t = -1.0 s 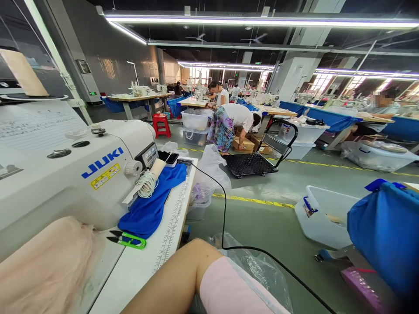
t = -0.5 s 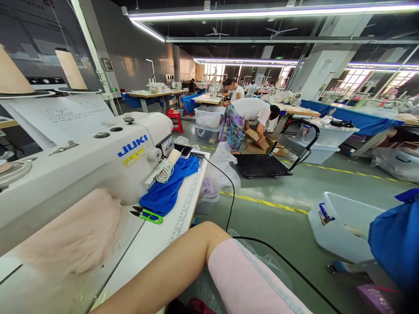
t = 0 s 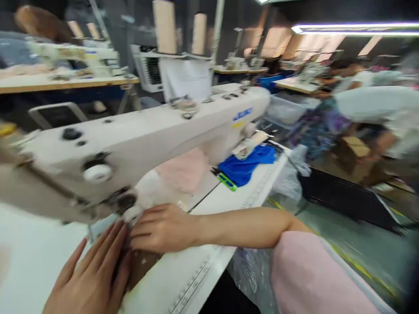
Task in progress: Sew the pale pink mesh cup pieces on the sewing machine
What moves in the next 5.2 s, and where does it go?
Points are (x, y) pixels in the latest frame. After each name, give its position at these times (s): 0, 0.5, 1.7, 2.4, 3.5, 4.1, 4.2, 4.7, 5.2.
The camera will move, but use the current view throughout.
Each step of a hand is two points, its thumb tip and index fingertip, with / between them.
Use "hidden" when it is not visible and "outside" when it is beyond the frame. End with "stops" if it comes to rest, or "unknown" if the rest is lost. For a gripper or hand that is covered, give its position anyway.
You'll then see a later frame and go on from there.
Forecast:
left hand: (127, 265)/(137, 233) (125, 257)/(129, 228) (124, 257)/(131, 229) (124, 258)/(130, 228) (124, 258)/(131, 232) (124, 257)/(130, 231) (124, 256)/(127, 228) (125, 256)/(125, 227) (126, 257)/(121, 224)
right hand: (137, 243)/(136, 246) (133, 240)/(133, 244) (139, 232)/(136, 245) (139, 233)/(134, 244) (140, 228)/(136, 237) (138, 226)/(131, 232) (136, 229)/(130, 232) (134, 236)/(131, 236) (134, 232)/(129, 231)

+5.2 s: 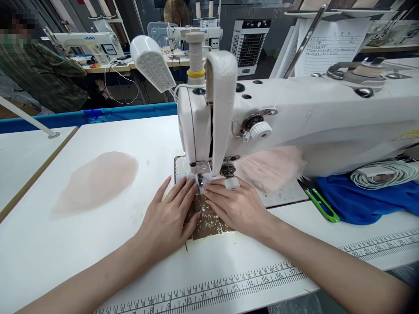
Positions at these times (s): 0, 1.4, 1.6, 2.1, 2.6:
pale pink mesh cup piece: (203, 199) (208, 194) (216, 212) (166, 237) (148, 269)
left hand: (196, 211)/(200, 184) (197, 211)/(200, 186) (196, 218)/(201, 210) (158, 209)/(156, 214) unknown
right hand: (210, 197)/(204, 193) (218, 183)/(215, 188) (211, 207)/(208, 212) (190, 237)/(189, 231) (152, 214)/(135, 230)

